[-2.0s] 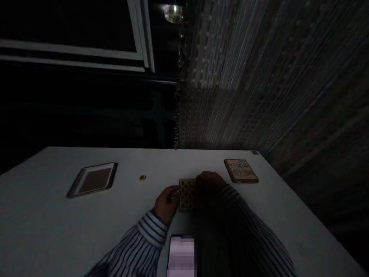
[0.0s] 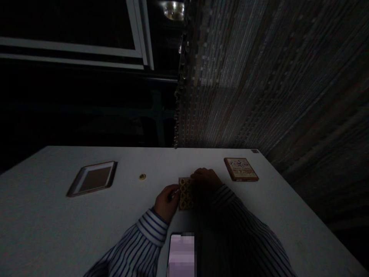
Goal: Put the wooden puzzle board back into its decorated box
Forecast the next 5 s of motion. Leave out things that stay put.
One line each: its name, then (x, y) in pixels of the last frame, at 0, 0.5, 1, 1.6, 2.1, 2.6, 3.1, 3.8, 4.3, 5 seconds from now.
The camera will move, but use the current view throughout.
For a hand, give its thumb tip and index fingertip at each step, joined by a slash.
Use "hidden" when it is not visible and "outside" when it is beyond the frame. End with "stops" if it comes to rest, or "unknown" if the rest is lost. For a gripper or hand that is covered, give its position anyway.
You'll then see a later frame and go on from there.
small round wooden puzzle piece: (142, 177) (142, 177) (142, 177) (142, 177) (142, 177) (142, 177) (142, 177) (142, 177) (142, 176) (155, 177)
left hand: (179, 191)/(181, 187) (180, 192)/(181, 187) (179, 192)/(181, 187) (179, 192)/(181, 187) (178, 191)/(180, 186) (177, 191)/(178, 187) (163, 187)/(164, 185) (145, 179)/(141, 173) (144, 177)/(142, 172) (160, 179)/(155, 170)
right hand: (194, 182)/(192, 178) (192, 184)/(188, 179) (192, 185)/(188, 179) (190, 187)/(186, 182) (193, 183)/(188, 176) (207, 173)/(204, 171) (193, 181)/(190, 179) (191, 189)/(187, 184) (191, 188)/(187, 184) (196, 181)/(191, 177)

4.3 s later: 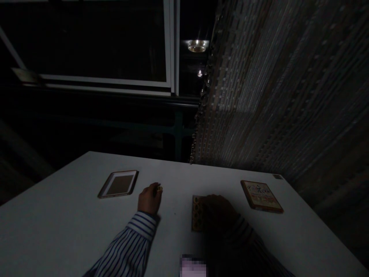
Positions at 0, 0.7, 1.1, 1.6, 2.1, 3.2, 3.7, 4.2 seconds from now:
small round wooden puzzle piece: (160, 189) (172, 191) (185, 194) (194, 202) (198, 202) (199, 202) (203, 201) (220, 195)
left hand: (161, 189)/(159, 184) (176, 194)/(172, 183) (188, 196)/(185, 189) (197, 203)/(194, 197) (196, 205)/(196, 202) (195, 205)/(197, 203) (193, 203)/(194, 203) (193, 205)/(193, 204)
right hand: (205, 208)/(201, 203) (211, 201)/(206, 197) (212, 200)/(206, 195) (213, 202)/(207, 195) (205, 211)/(202, 203) (200, 211)/(200, 204) (206, 208)/(203, 201) (220, 199)/(219, 194)

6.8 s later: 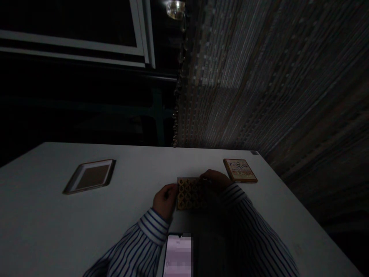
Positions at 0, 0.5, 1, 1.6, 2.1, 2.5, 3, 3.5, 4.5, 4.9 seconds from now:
left hand: (177, 187)/(178, 187) (177, 187)/(179, 187) (178, 187)/(179, 187) (177, 188)/(178, 187) (185, 208)/(180, 183) (183, 213)/(181, 184) (182, 208)/(180, 183) (182, 209)/(179, 183) (164, 197)/(166, 196) (151, 201)/(151, 201)
right hand: (204, 182)/(200, 180) (204, 182)/(200, 181) (205, 182)/(201, 181) (204, 181)/(201, 179) (207, 183)/(202, 176) (206, 183)/(201, 176) (206, 184)/(200, 177) (205, 183)/(200, 175) (204, 173)/(199, 169) (205, 169)/(199, 164)

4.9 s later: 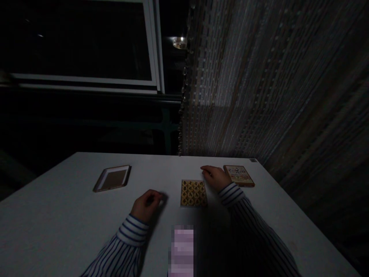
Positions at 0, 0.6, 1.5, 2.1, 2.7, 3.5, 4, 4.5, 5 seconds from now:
decorated box lid with white interior: (113, 178) (113, 178) (113, 178) (115, 178) (122, 173) (133, 173) (146, 179) (160, 179) (166, 177)
left hand: (161, 196)/(161, 198) (126, 201)/(127, 199) (96, 187)/(95, 184) (99, 187)/(98, 184) (110, 180)/(107, 179) (121, 183)/(119, 178) (129, 181)/(128, 175) (143, 177)/(144, 174) (150, 179)/(148, 174)
right hand: (204, 172)/(200, 168) (173, 173)/(170, 172) (130, 179)/(131, 179) (127, 182)/(124, 184) (133, 181)/(127, 179) (144, 189)/(138, 178) (165, 180)/(166, 171) (177, 173)/(175, 176) (184, 175)/(183, 174)

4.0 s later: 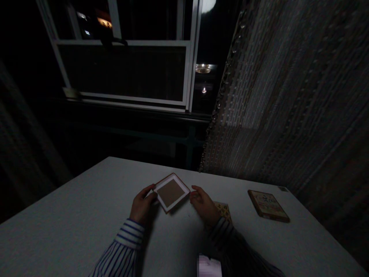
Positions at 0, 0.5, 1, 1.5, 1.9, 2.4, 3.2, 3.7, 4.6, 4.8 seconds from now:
decorated box lid with white interior: (172, 192) (186, 196) (192, 194) (201, 195) (201, 193) (208, 200) (211, 205) (204, 199) (207, 198) (208, 200)
left hand: (156, 193)/(155, 185) (170, 191)/(170, 187) (178, 194)/(173, 187) (190, 197)/(186, 190) (188, 194)/(185, 186) (192, 205)/(189, 194) (191, 212)/(194, 200) (195, 210)/(195, 206) (195, 204)/(195, 202) (196, 204)/(198, 204)
right hand: (191, 197)/(191, 188) (204, 192)/(200, 194) (212, 195)/(208, 193) (218, 203)/(217, 192) (217, 206)/(212, 193) (228, 221)/(223, 206) (231, 220)/(230, 202) (230, 219)/(229, 203) (230, 217)/(226, 206) (231, 218)/(227, 208)

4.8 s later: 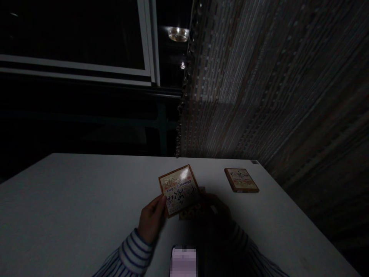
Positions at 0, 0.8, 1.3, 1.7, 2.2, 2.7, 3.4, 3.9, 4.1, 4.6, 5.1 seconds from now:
decorated box lid with white interior: (180, 190) (181, 193) (181, 192) (183, 192) (184, 198) (184, 199) (182, 186) (185, 184) (187, 185) (184, 191) (183, 198)
left hand: (167, 197)/(171, 194) (167, 197)/(168, 191) (170, 200)/(166, 191) (172, 202)/(168, 194) (163, 197)/(161, 190) (164, 198)/(165, 196) (165, 198)/(165, 195) (170, 202)/(170, 199) (174, 203)/(173, 200) (172, 202)/(169, 194) (163, 197)/(160, 189)
right hand: (206, 204)/(201, 194) (206, 202)/(200, 194) (207, 198)/(201, 191) (207, 198)/(203, 191) (209, 197)/(203, 191) (209, 196)/(204, 189) (206, 198)/(201, 191) stops

